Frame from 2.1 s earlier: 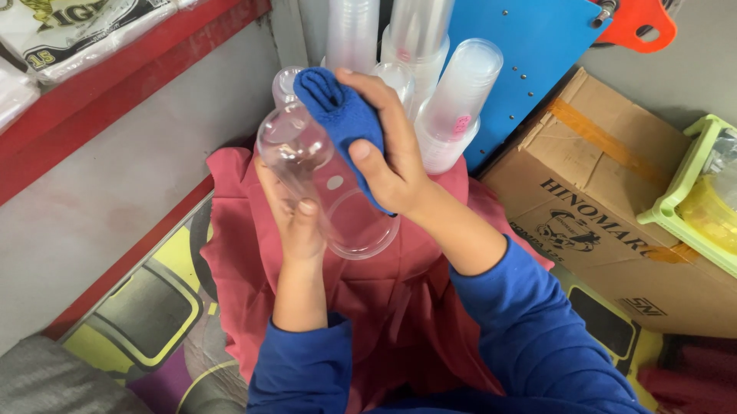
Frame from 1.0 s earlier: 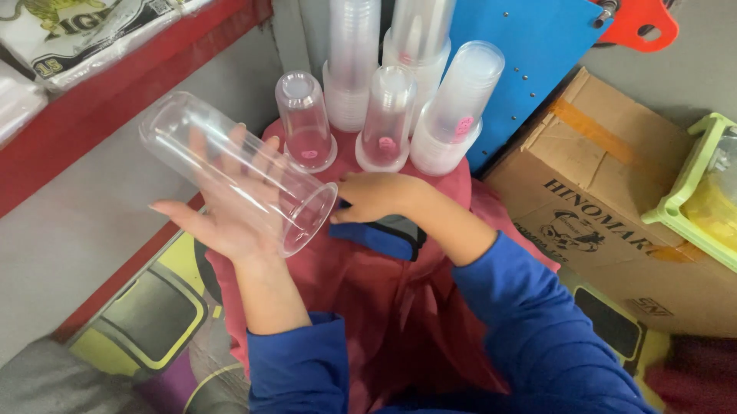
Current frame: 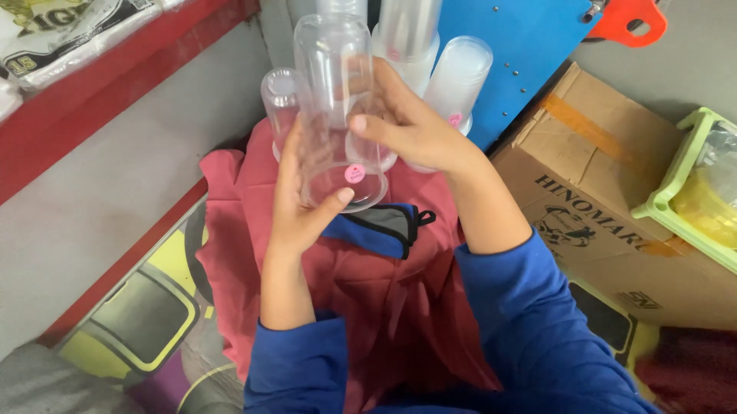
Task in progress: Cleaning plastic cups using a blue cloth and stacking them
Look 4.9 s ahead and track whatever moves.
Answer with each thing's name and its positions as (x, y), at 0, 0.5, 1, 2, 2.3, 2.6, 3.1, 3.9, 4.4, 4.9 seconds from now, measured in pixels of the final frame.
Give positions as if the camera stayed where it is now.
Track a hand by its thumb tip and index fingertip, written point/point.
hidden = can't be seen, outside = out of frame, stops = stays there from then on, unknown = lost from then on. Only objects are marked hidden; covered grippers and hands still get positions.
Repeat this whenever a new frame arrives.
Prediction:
clear plastic cup with pink sticker: (340, 113) (387, 44) (389, 61) (379, 110) stops
left hand: (350, 188)/(300, 118) (315, 154)/(285, 121) (313, 153)/(292, 126) (358, 162)/(349, 133) (353, 163)/(342, 136) (354, 163)/(343, 137) (356, 163)/(347, 141) (358, 164)/(353, 146) (358, 164)/(352, 145) (352, 162)/(343, 136)
right hand: (350, 122)/(341, 68) (378, 66)/outside (386, 72)/outside (379, 106)/(386, 62) stops

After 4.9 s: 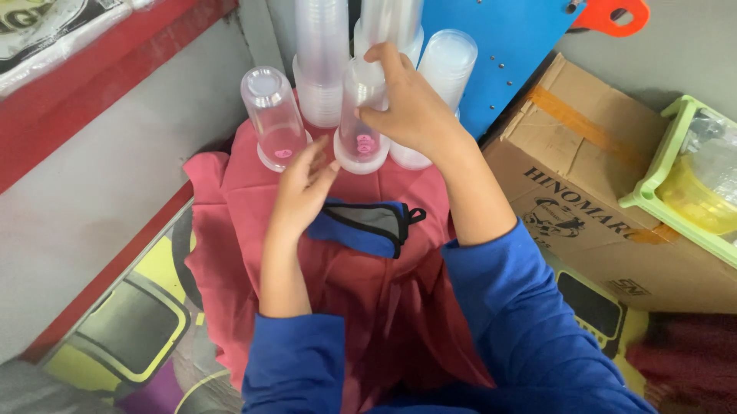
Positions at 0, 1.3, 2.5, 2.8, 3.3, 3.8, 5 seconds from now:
clear plastic cup with pink sticker: (364, 113) (345, 107) stops
clear plastic cup with pink sticker: (275, 117) (287, 123) (264, 136) (264, 144) (260, 154) (253, 150) (217, 132)
left hand: (337, 164)/(326, 137) (307, 180)/(242, 121) (223, 177)/(230, 127) (210, 155)/(240, 129) (208, 153)/(245, 136) (192, 163)/(222, 127) (247, 158)/(223, 136)
right hand: (362, 111)/(369, 66) (272, 111)/(270, 57) (281, 103)/(276, 72) (274, 118)/(289, 97) (262, 145)/(272, 123) (261, 134)/(268, 106) (316, 201)/(310, 170)

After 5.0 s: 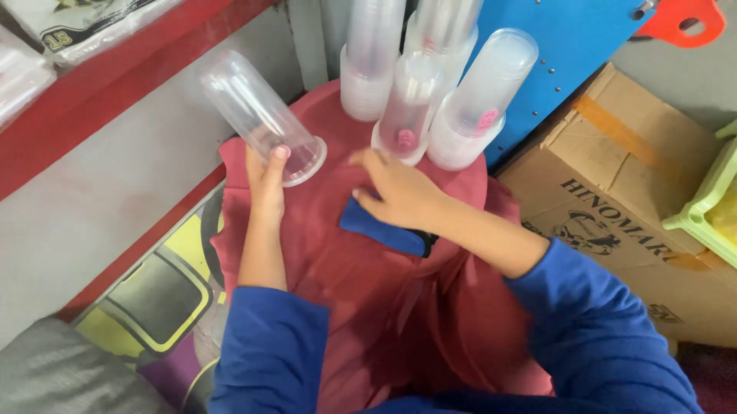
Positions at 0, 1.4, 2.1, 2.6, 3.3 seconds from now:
blue cloth with black trim: (386, 228) (316, 105) (357, 88) (335, 112) (322, 124)
clear plastic cup with pink sticker: (263, 117) (300, 134) (336, 149) (296, 133) (233, 143)
left hand: (288, 145)/(266, 122) (272, 148)/(293, 121) (330, 178)/(316, 135) (266, 156)/(293, 115) (265, 175)/(251, 121)
right hand: (354, 194)/(351, 162) (308, 127)/(328, 61) (361, 80)/(365, 28) (327, 111)/(331, 60) (320, 115)/(324, 73)

